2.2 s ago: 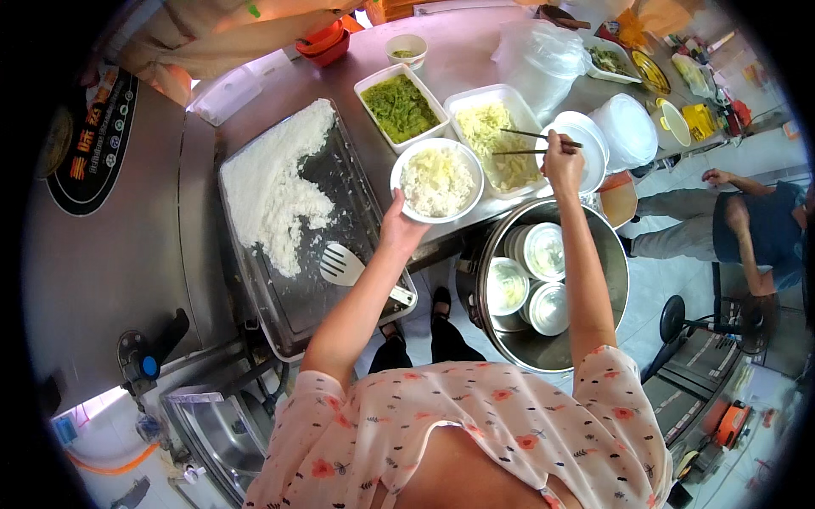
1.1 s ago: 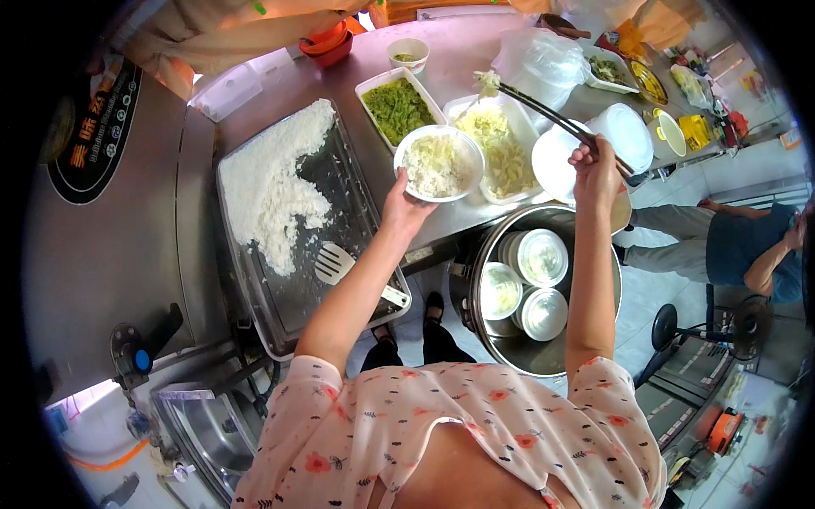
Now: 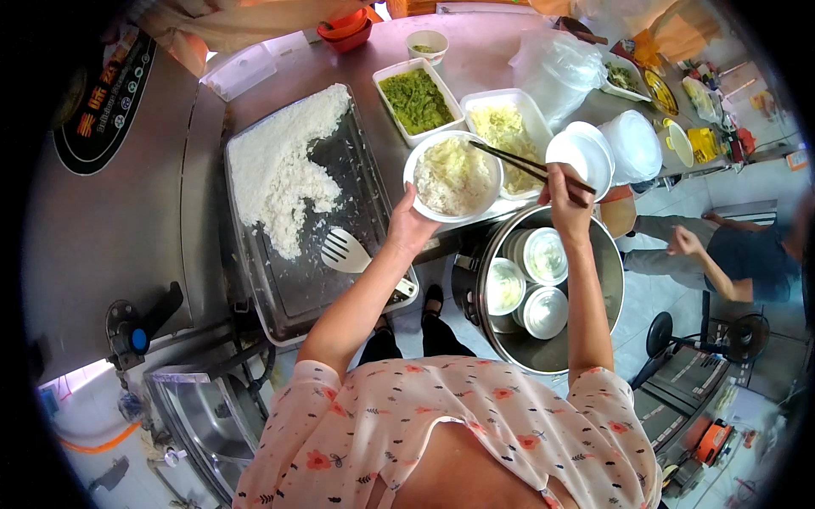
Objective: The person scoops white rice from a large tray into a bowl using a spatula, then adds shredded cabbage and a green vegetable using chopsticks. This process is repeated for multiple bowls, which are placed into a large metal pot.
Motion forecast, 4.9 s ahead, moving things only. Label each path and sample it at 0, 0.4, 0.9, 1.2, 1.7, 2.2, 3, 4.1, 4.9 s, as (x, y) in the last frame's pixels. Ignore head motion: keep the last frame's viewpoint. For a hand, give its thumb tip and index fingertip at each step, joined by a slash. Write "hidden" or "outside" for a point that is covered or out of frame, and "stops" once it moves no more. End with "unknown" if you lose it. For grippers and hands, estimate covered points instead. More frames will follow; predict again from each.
white bowl of rice and vegetables: (453, 176) (444, 175) (434, 173) (419, 175) (381, 191) (372, 191) (372, 183) (378, 175) (382, 144)
pair of dark chopsticks: (534, 168) (531, 176) (525, 168) (497, 159) (468, 107) (464, 113) (458, 117) (454, 115) (443, 119)
right hand: (555, 168)/(547, 171) (541, 181)/(538, 181) (546, 169)/(537, 175) (528, 158)/(519, 165) (477, 96)/(478, 110) (478, 103)/(474, 114) (477, 112)/(470, 122) (472, 113)/(469, 117) (457, 113)/(456, 117)

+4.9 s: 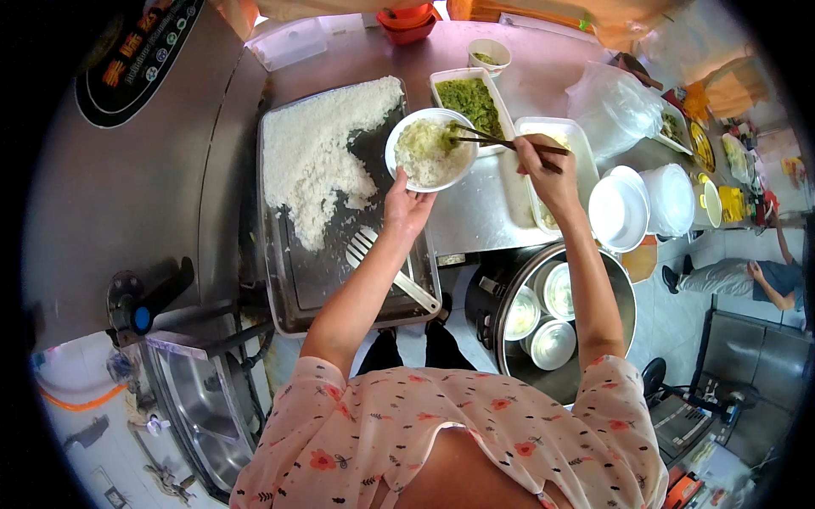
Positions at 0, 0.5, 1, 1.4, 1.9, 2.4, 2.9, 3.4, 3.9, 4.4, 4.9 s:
white bowl of rice and vegetables: (432, 150) (432, 159) (417, 177) (412, 177) (419, 178) (417, 178) (416, 178) (420, 170) (425, 161) (443, 139) (442, 155)
pair of dark chopsticks: (508, 144) (536, 135) (512, 135) (507, 137) (505, 138) (500, 139) (524, 137) (511, 143) (530, 134) (563, 107) (543, 166)
clump of green vegetable: hidden hidden hidden hidden hidden hidden hidden hidden (487, 106) (488, 69) (464, 150)
left hand: (401, 168)/(415, 164) (400, 177)/(414, 173) (385, 198)/(400, 191) stops
right hand: (524, 141)/(521, 145) (562, 130)/(553, 139) (529, 130)/(520, 138) (525, 135)/(518, 140) (525, 132)/(517, 139) (517, 139)/(512, 142) (542, 143)/(537, 145) (526, 140)/(520, 145) (551, 140)/(546, 142) (593, 117)/(586, 125) (573, 159)/(559, 167)

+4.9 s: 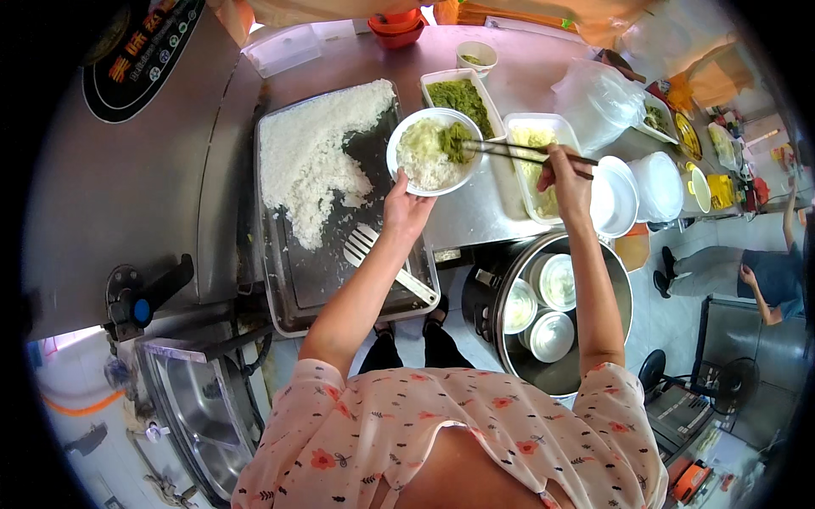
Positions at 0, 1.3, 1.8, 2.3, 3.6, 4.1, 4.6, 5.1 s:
white bowl of rice and vegetables: (434, 151) (445, 205) (475, 256) (498, 297) (488, 305) stops
pair of dark chopsticks: (531, 154) (562, 206) (538, 209) stops
clump of green vegetable: (456, 143) (469, 204) (499, 260) (518, 307) (503, 317) stops
left hand: (400, 171)/(416, 164) (406, 219)/(419, 208) (435, 260)/(448, 251) (465, 290)/(476, 285) (459, 291)/(471, 290) stops
right hand: (559, 146)/(546, 154) (565, 206)/(564, 203) (586, 224)/(592, 211) (597, 219)/(602, 209) (659, 191)/(660, 189) (660, 190)/(661, 186) (663, 187)/(665, 184) (665, 194)/(670, 191)

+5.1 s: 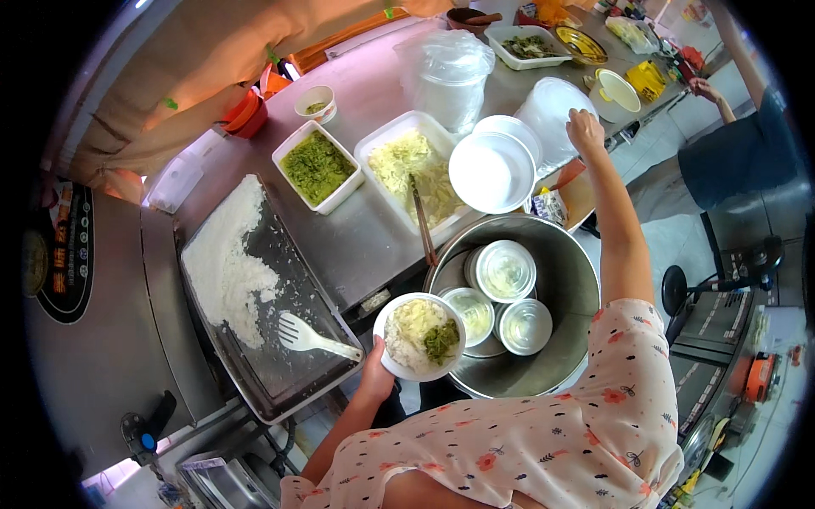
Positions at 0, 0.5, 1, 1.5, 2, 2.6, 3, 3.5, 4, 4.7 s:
white bowl of rice and vegetables: (419, 336) (416, 339) (419, 337) (425, 328) (423, 328) (418, 328) (454, 325) (507, 256) (506, 265) (501, 271)
clear plastic lid: (565, 108) (565, 108) (596, 80) (548, 190) (418, 339) (417, 329) (455, 326) (508, 254) (507, 262) (502, 270)
white plastic bowl: (492, 172) (492, 172) (492, 172) (492, 172) (492, 172) (492, 172) (492, 172) (492, 172) (492, 172) (449, 207)
left hand: (378, 336)/(399, 328) (377, 337)/(397, 328) (373, 336)/(397, 325) (374, 328)/(398, 319) (368, 322)/(401, 311) (388, 322)/(399, 309) (426, 326)/(423, 314) (469, 359)/(469, 350) (457, 370)/(458, 362) (447, 369)/(442, 356)
right hand: (571, 121)/(575, 115) (566, 121)/(566, 118) (600, 96)/(606, 91) (573, 250)/(584, 238) (425, 381)/(416, 374) (443, 313)/(460, 294) (481, 317)/(473, 311) (525, 258)/(519, 263) (531, 257)/(539, 256) (480, 231)/(478, 237)

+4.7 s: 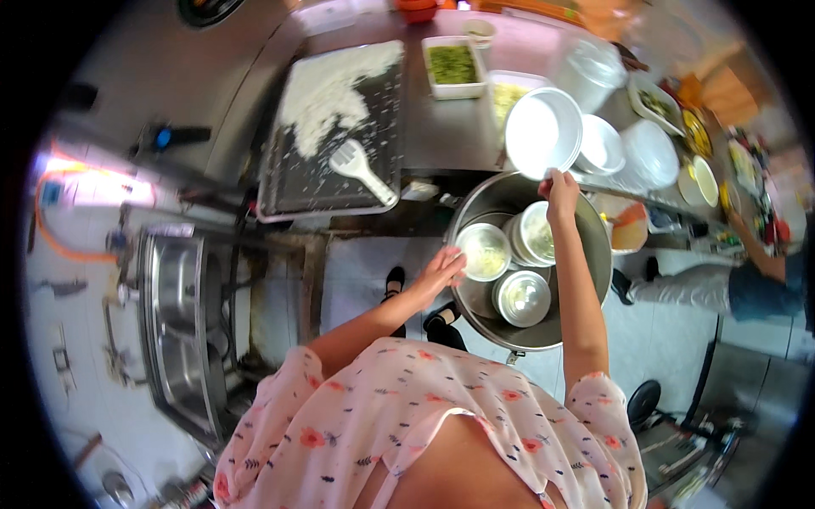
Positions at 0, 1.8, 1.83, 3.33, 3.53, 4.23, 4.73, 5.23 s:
white plastic bowl: (544, 134) (291, 199) (291, 199) (289, 200) (290, 200) (283, 215) stops
white slotted spatula: (364, 173) (336, 115) (343, 107) (307, 146) (327, 121) (332, 158) (324, 152) (332, 132)
left hand: (459, 255)/(459, 248) (279, 218)/(297, 218) (278, 218)/(296, 218) (279, 218)/(296, 217) (283, 221)/(297, 217) (270, 233)/(288, 232) stops
right hand: (553, 172)/(548, 175) (359, 131)/(366, 124) (361, 128)/(368, 121) (329, 152)/(336, 147) (344, 140)/(352, 132) (357, 161)/(361, 156) (345, 156)/(350, 149) (357, 146)/(362, 145)

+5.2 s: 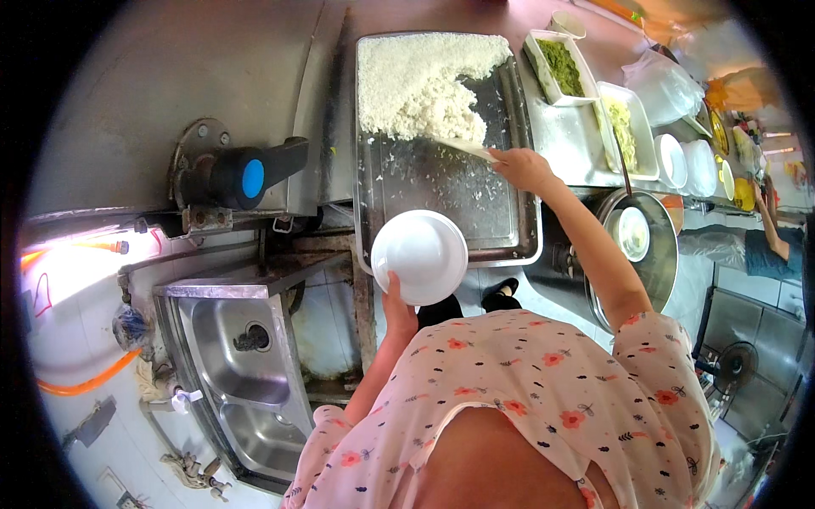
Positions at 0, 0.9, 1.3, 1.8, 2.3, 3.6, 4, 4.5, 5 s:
white plastic bowl: (419, 257) (422, 248) (409, 207) (436, 129) (418, 157) (421, 129) (426, 143) (425, 149) (408, 155)
white slotted spatula: (476, 151) (491, 150) (468, 126) (469, 114) (498, 143) (462, 115) (465, 145) (461, 148) (510, 126)
left hand: (388, 274)/(396, 265) (379, 260)/(399, 251) (360, 225)/(382, 211) (389, 139)/(407, 137) (372, 174)/(389, 164) (376, 146)/(398, 134) (383, 159)/(409, 145) (385, 166)/(408, 151) (372, 174)/(389, 159)
right hand: (502, 168)/(500, 163) (501, 154)/(498, 168) (479, 128)/(473, 139) (503, 142)/(503, 133) (522, 171)/(518, 176) (492, 150)/(487, 130) (501, 178)/(495, 160) (500, 177)/(493, 161) (522, 138)/(520, 148)

